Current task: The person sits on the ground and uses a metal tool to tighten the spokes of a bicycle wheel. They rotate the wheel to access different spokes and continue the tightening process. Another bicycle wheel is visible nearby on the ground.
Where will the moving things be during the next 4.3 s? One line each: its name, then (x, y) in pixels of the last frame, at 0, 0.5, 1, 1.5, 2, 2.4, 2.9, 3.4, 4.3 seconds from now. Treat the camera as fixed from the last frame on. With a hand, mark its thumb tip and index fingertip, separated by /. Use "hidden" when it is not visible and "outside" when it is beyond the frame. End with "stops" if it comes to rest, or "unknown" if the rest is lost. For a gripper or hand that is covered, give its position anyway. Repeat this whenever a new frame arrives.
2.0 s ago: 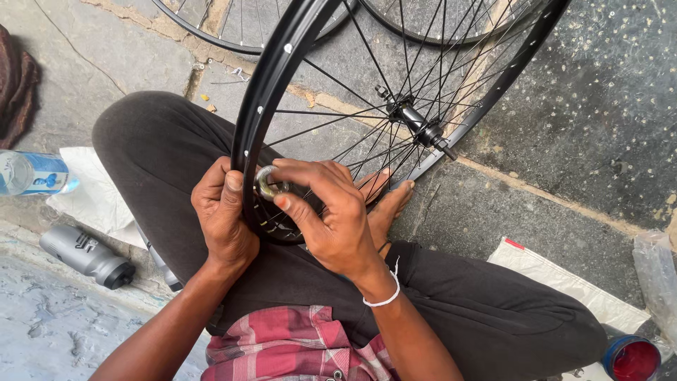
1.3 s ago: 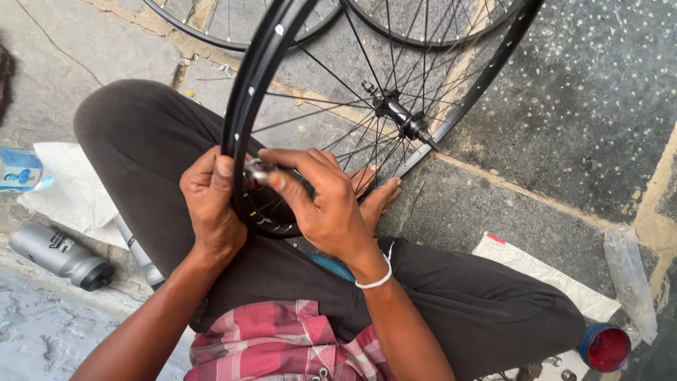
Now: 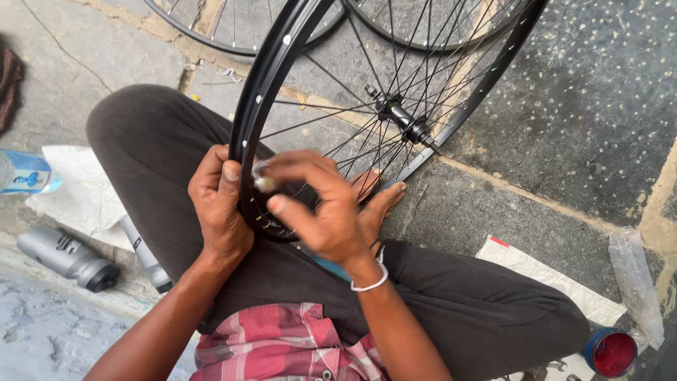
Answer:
black spoked bicycle wheel: (400, 115) (403, 116) (409, 121) (412, 128) (413, 129) (414, 126) (411, 133) (407, 118) (398, 117)
round metal spoke wrench: (263, 178) (267, 176) (296, 164) (270, 161) (270, 159) (272, 158) (276, 157) (312, 153) (269, 160)
left hand: (231, 165)/(248, 160) (233, 167)/(249, 167) (239, 139)/(260, 156) (234, 153)/(239, 142) (232, 151)/(241, 149) (233, 150)/(242, 144) (221, 121)/(249, 130) (246, 144)/(269, 165) (234, 149)/(243, 136)
right hand: (275, 202)/(274, 170) (280, 187)/(280, 155) (292, 186)/(303, 164) (274, 187)/(270, 134) (280, 182)/(278, 151) (280, 183)/(278, 149) (272, 175)/(275, 147) (304, 173)/(322, 142) (274, 180)/(280, 155)

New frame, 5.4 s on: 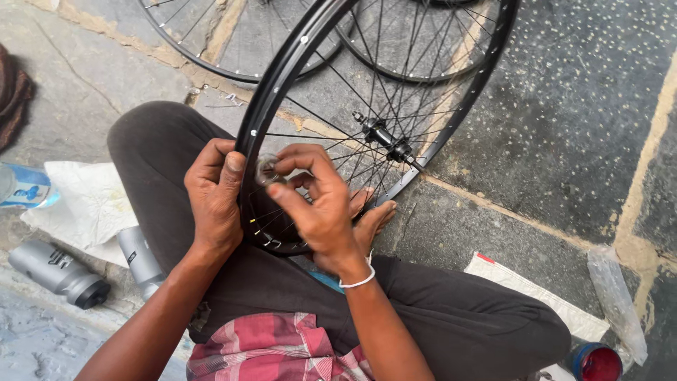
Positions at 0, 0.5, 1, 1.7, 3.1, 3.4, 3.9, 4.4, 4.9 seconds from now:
black spoked bicycle wheel: (384, 138) (379, 144) (387, 139) (392, 146) (358, 135) (358, 133) (347, 129) (356, 134) (362, 135)
round metal spoke wrench: (269, 169) (262, 173) (275, 175) (263, 181) (298, 170) (274, 179) (251, 185) (258, 185) (270, 187)
left hand: (234, 159)/(247, 158) (224, 146)/(244, 157) (231, 173)/(246, 191) (232, 177)/(237, 172) (222, 124)/(248, 162) (231, 171)/(252, 196) (228, 174)/(244, 182) (233, 176)/(247, 178) (237, 176)/(252, 174)
right hand: (271, 187)/(280, 165) (250, 190)/(263, 170) (270, 190)/(282, 162) (262, 193)/(263, 146) (290, 183)/(305, 166) (276, 200)/(276, 166) (256, 197)/(269, 180) (259, 195)/(267, 169) (261, 190)/(266, 165)

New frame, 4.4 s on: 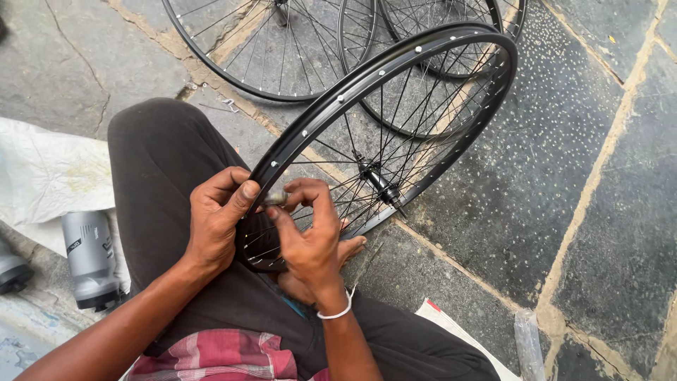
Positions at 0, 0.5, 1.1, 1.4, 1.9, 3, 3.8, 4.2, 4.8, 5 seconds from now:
black spoked bicycle wheel: (377, 176) (382, 178) (384, 179) (383, 181) (396, 185) (398, 186) (400, 189) stops
round metal spoke wrench: (274, 198) (283, 203) (278, 204) (280, 204) (298, 187) (283, 190) (288, 193) (284, 195) (275, 198) (281, 195)
left hand: (254, 185)/(262, 188) (259, 185)/(267, 186) (258, 190)/(265, 187) (255, 179)/(262, 186) (259, 189)/(266, 210) (259, 185)/(262, 162) (259, 184)/(267, 154) stops
right hand: (273, 208)/(286, 185) (274, 203)/(285, 181) (270, 214)/(281, 181) (270, 213)/(282, 200) (291, 204)/(306, 176) (284, 217)/(288, 177) (287, 213)/(291, 194) (285, 216)/(288, 201) (279, 205)/(287, 168) (283, 213)/(292, 190)

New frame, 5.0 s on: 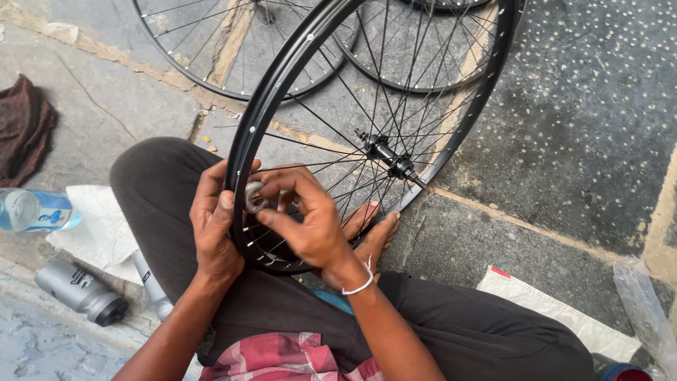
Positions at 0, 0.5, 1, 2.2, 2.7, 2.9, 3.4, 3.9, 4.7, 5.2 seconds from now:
round metal spoke wrench: (255, 197) (256, 198) (256, 198) (260, 192) (269, 202) (257, 203) (262, 202) (259, 200) (261, 198) (266, 198)
left hand: (226, 197)/(236, 165) (229, 193)/(242, 165) (226, 195)/(241, 168) (205, 186)/(235, 167) (234, 198)/(255, 214) (233, 198)/(257, 200) (230, 198)/(256, 195) (229, 197)/(253, 186) (230, 192)/(256, 192) (235, 193)/(245, 192)
right hand: (263, 213)/(265, 189) (261, 210)/(255, 173) (265, 215)/(260, 192) (257, 204)/(264, 182) (270, 215)/(275, 183) (266, 216)/(263, 188) (269, 208)/(270, 180) (259, 214)/(260, 175) (265, 215)/(263, 187) (264, 205)/(267, 179)

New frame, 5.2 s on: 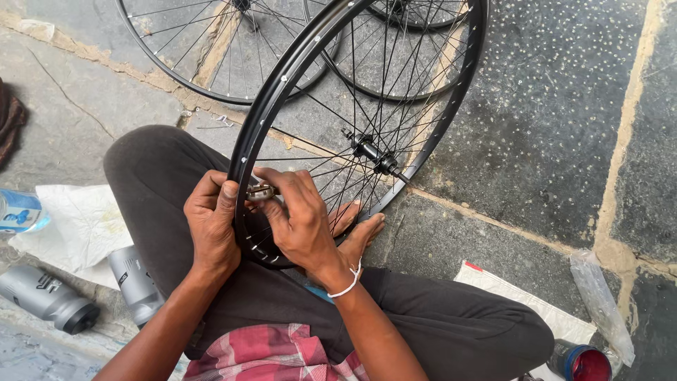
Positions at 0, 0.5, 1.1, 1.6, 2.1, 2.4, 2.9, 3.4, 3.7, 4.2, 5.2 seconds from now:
left hand: (231, 185)/(239, 186) (212, 169)/(242, 185) (223, 182)/(232, 195) (224, 185)/(229, 184) (222, 188)/(228, 184) (225, 185)/(230, 186) (226, 189)/(232, 186) (225, 187)/(231, 186) (229, 188)/(236, 187) (226, 188)/(233, 185) (237, 190)/(254, 195)
right hand: (259, 197)/(263, 173) (271, 193)/(274, 177) (257, 208)/(255, 170) (256, 207)/(252, 169) (261, 201)/(260, 177) (266, 207)/(267, 191) (256, 201)/(260, 169) (258, 207)/(255, 182) (256, 205)/(258, 172) (257, 213)/(261, 179) (274, 211)/(276, 192)

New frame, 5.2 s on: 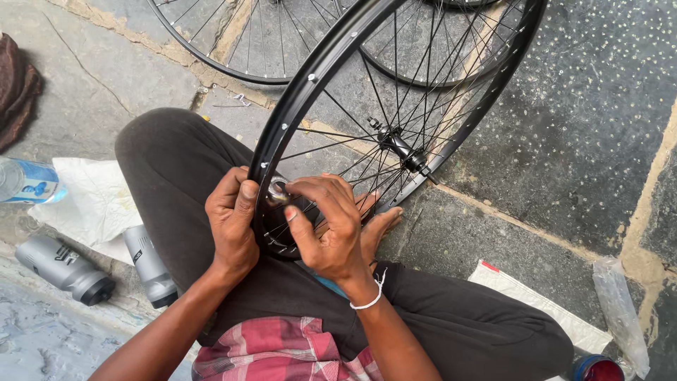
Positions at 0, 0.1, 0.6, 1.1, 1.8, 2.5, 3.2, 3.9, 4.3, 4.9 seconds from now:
round metal spoke wrench: (277, 192) (277, 188) (291, 192) (275, 196) (276, 195) (275, 196) (288, 181) (262, 186) stops
left hand: (249, 184)/(266, 188) (246, 185)/(264, 184) (249, 187)/(261, 178) (245, 187)/(259, 177) (245, 185)/(258, 185) (244, 183)/(256, 186) (230, 139)/(244, 165) (233, 179)/(234, 171) stops
right hand: (288, 208)/(291, 188) (276, 208)/(288, 188) (290, 208)/(303, 182) (282, 215)/(289, 187) (283, 201)/(289, 169) (284, 211)/(281, 187) (285, 192)/(295, 181) (271, 204)/(267, 166) (270, 208)/(263, 178) (265, 196)/(264, 155)

